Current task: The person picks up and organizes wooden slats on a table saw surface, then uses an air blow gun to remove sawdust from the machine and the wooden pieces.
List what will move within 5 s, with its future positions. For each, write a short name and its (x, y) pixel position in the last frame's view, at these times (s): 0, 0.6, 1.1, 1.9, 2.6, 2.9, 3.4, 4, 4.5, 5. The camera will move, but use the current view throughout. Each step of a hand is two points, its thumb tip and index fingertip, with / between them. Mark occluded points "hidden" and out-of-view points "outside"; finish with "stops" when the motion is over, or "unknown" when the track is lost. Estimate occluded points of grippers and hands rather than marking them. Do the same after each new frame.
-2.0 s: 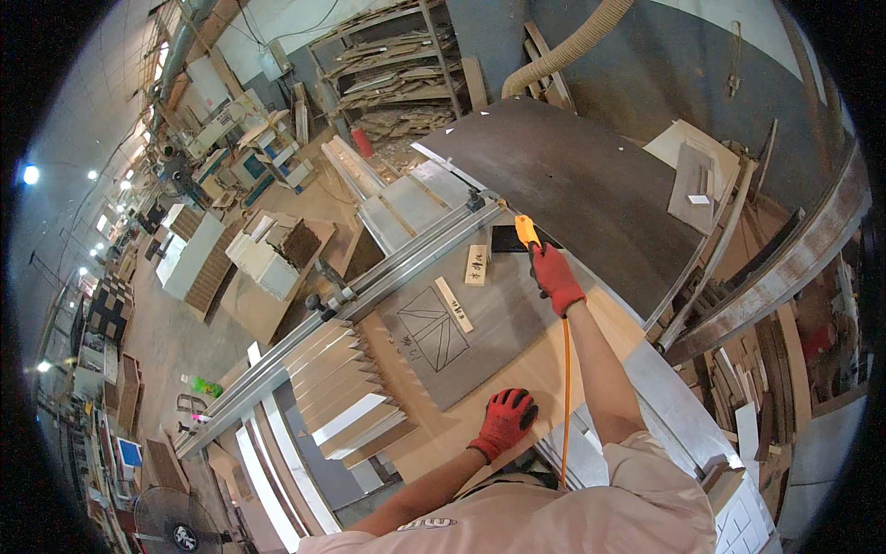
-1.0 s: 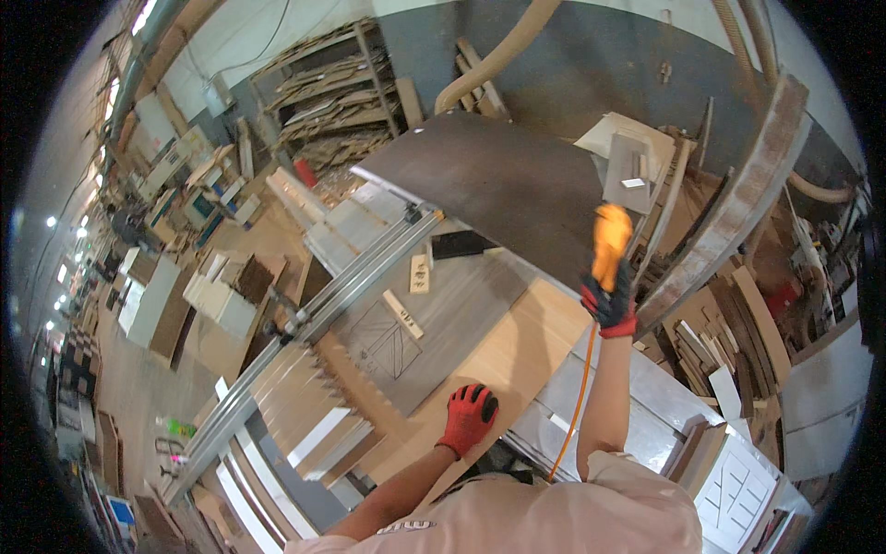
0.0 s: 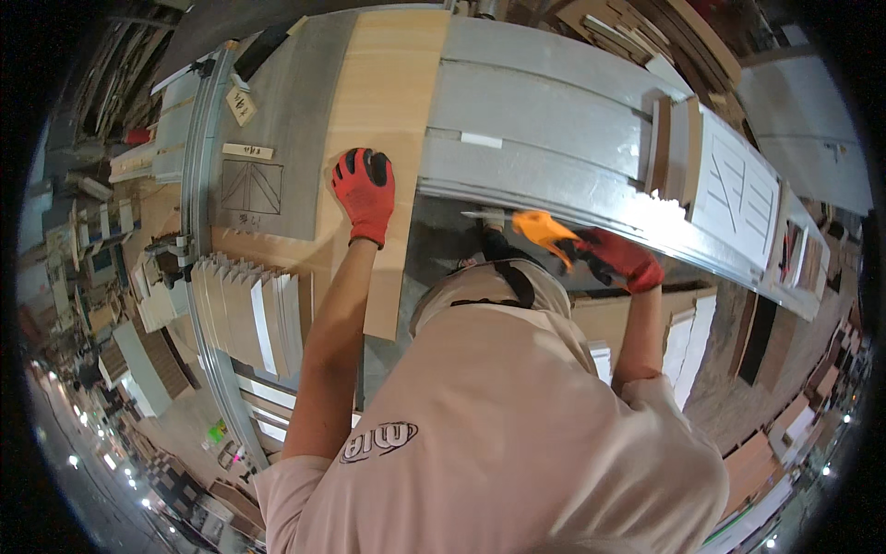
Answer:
orange air blow gun: (544, 231) (526, 269) (550, 296) (772, 216) hidden hidden hidden hidden hidden hidden
left hand: (384, 159)/(371, 152) (388, 152)/(375, 144) (391, 150)/(375, 140) (408, 150)/(396, 144) (338, 300)/(329, 300) (324, 352)/(321, 359) (330, 365)/(328, 362) (324, 338)/(323, 325) (333, 312)/(331, 312) (326, 328)/(325, 322)
right hand: (570, 236)/(568, 250) (526, 279)/(535, 288) (549, 304)/(558, 315) (756, 201)/(761, 199) (342, 254)/(325, 242) (333, 266)/(317, 250) (336, 265)/(321, 255) (341, 267)/(328, 257) (332, 267)/(321, 257) (314, 268)/(298, 253)

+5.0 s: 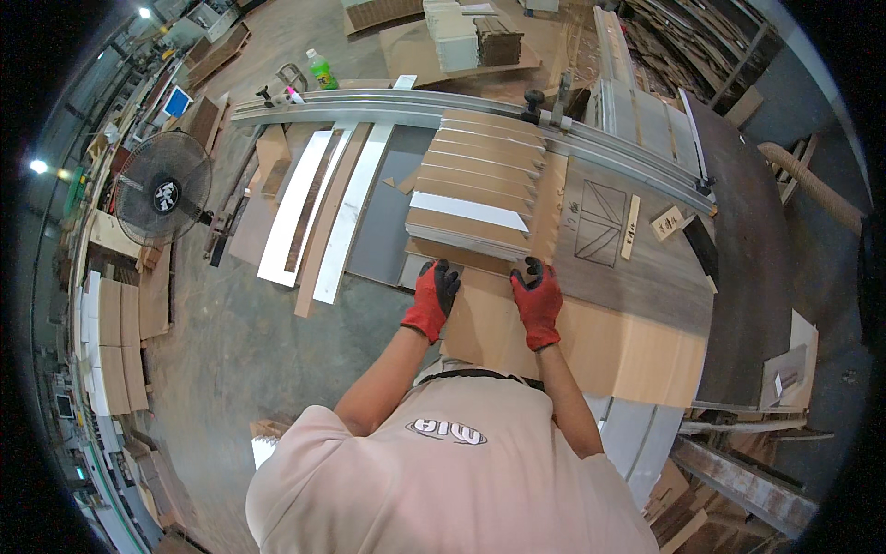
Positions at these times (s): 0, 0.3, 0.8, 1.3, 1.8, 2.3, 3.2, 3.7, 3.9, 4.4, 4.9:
brown wooden slat: (465, 258) (461, 256) (483, 263) (483, 263) (483, 263) hidden hidden hidden hidden hidden hidden
bunch of mitred wooden slats: (467, 231) (467, 231) (467, 231) (461, 232) (462, 231) (469, 250) (459, 232) (447, 226) (445, 223) (446, 271) (455, 264)
left hand: (442, 263)/(443, 257) (436, 261)/(445, 255) (438, 243)/(448, 239) (433, 235)/(445, 233) (434, 243)/(442, 243) (457, 257)/(456, 259) (456, 233)/(467, 229) (454, 235)/(456, 220) (457, 233)/(458, 217) (441, 267)/(449, 261) (451, 264)/(462, 263)
right hand: (515, 275)/(530, 261) (520, 262)/(537, 246) (520, 257)/(533, 243) (514, 263)/(526, 250) (515, 261)/(526, 250) (520, 251)/(531, 241) (518, 245)/(526, 249) (525, 260)/(523, 262) (525, 266)/(521, 265) (520, 264)/(524, 250) (531, 258)/(533, 239)

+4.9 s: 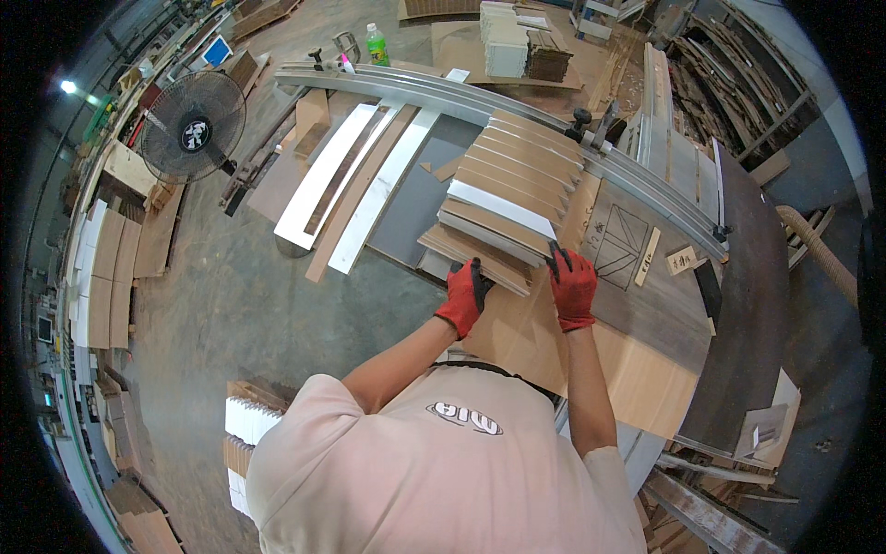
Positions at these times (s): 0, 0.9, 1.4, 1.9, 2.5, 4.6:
brown mitred slat with white edge: hidden (495, 255) (495, 245) (549, 270) (637, 314) (703, 313)
left hand: (472, 258)/(482, 259) (480, 269)/(475, 263) (481, 267)/(482, 262) (500, 265)/(504, 262) (548, 327)/(551, 320) (694, 314)/(706, 314)
right hand: (550, 267)/(556, 249) (532, 288)/(548, 270) (526, 287)/(532, 276) (485, 271)/(507, 254) (614, 316)/(652, 316) (708, 362)/(704, 361)

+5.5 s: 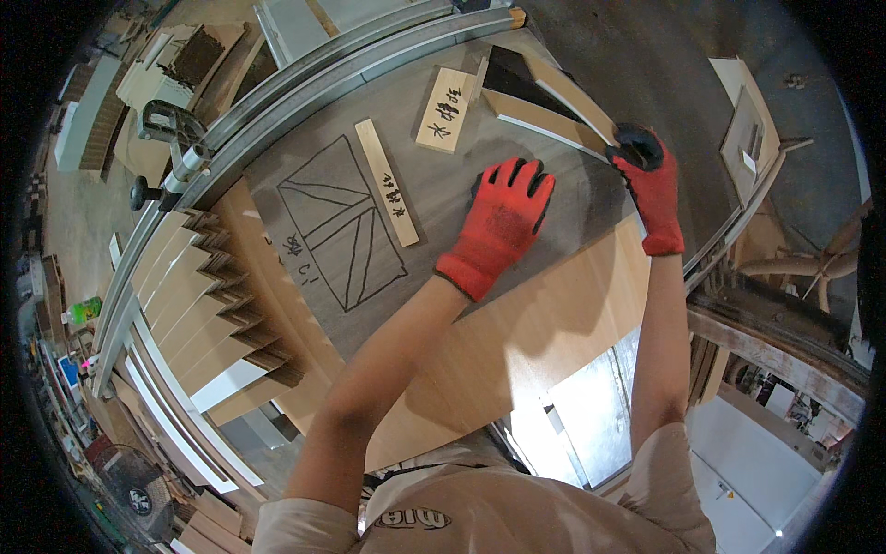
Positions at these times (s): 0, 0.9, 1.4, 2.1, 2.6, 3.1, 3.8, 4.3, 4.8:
brown mitred slat with white edge: (548, 123) (572, 144) (572, 144) (553, 122) (551, 126) (567, 130) (569, 126) (557, 126) (552, 124)
left hand: (541, 211)/(549, 178) (302, 424)/(261, 400) (254, 399)/(238, 389) (504, 111)/(486, 103) (518, 113)/(489, 104) (531, 142)/(542, 115) (517, 144)/(529, 113) (342, 78)/(305, 51) (336, 84)/(302, 52)
right hand: (609, 162)/(624, 130) (391, 433)/(380, 398) (419, 421)/(416, 388) (619, 144)/(625, 150) (611, 147)/(613, 155) (618, 154)/(617, 163) (535, 148)/(550, 116) (536, 133)/(540, 116) (529, 130)/(533, 110)

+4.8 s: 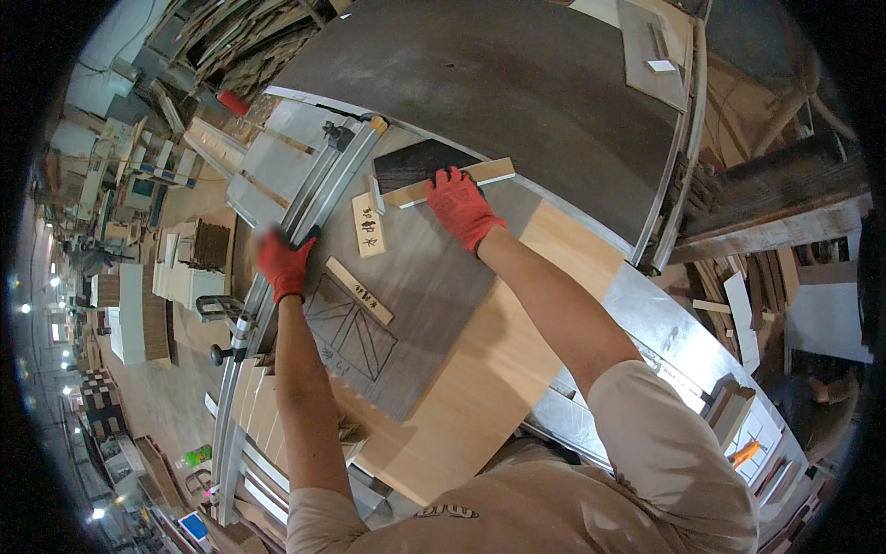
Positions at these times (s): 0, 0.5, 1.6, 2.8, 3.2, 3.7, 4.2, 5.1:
brown mitred slat with white edge: (448, 184) (450, 183) (449, 183) (454, 184) (445, 184) (448, 183) (445, 188) (577, 323)
left hand: (311, 239)/(277, 230) (314, 238)/(278, 228) (309, 237)/(267, 226) (311, 233)/(276, 226) (309, 227)/(274, 220) (394, 277)/(350, 267) (493, 337)/(471, 316) (478, 330)/(459, 312)
right hand: (442, 197)/(437, 180) (439, 199)/(436, 181) (438, 195)/(435, 180) (433, 194)/(437, 186) (437, 193)/(442, 186) (429, 198)/(432, 196) (493, 183)/(499, 140) (597, 341)/(610, 328)

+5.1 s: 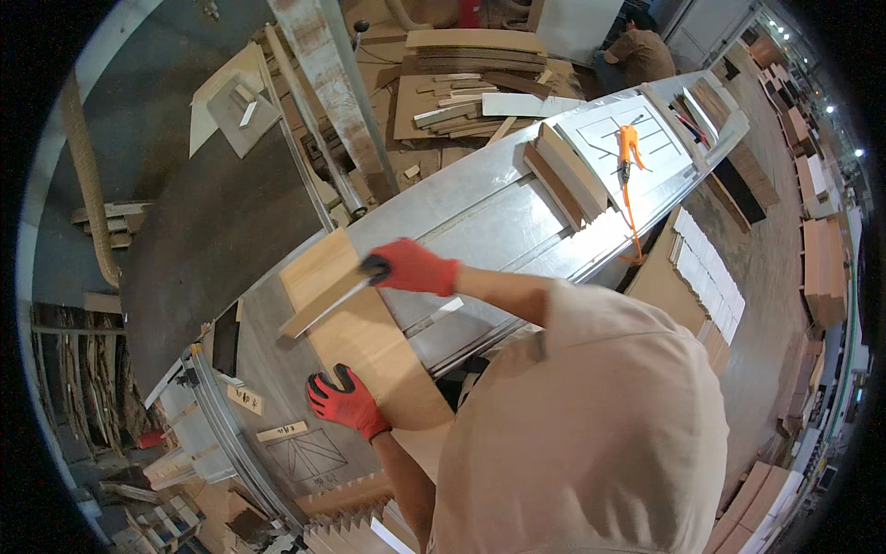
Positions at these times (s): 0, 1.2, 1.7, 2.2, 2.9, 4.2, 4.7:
brown mitred slat with white edge: (327, 303) (551, 203) (552, 194) hidden hidden hidden hidden
brown and white mitred slat: (411, 539) (411, 539) (411, 539) (411, 539) (411, 538) (382, 525) (314, 437)
left hand: (339, 370)/(316, 376) (336, 371)/(316, 377) (340, 366)/(318, 372) (366, 378)/(340, 384) (437, 550)/outside (357, 535)/(335, 545) (387, 478)/(371, 464)
right hand: (374, 285)/(372, 269) (549, 222)/(569, 205) (531, 184)/(534, 180) (415, 281)/(401, 274) (399, 495)/(373, 495) (386, 506)/(365, 507) (314, 396)/(307, 406)

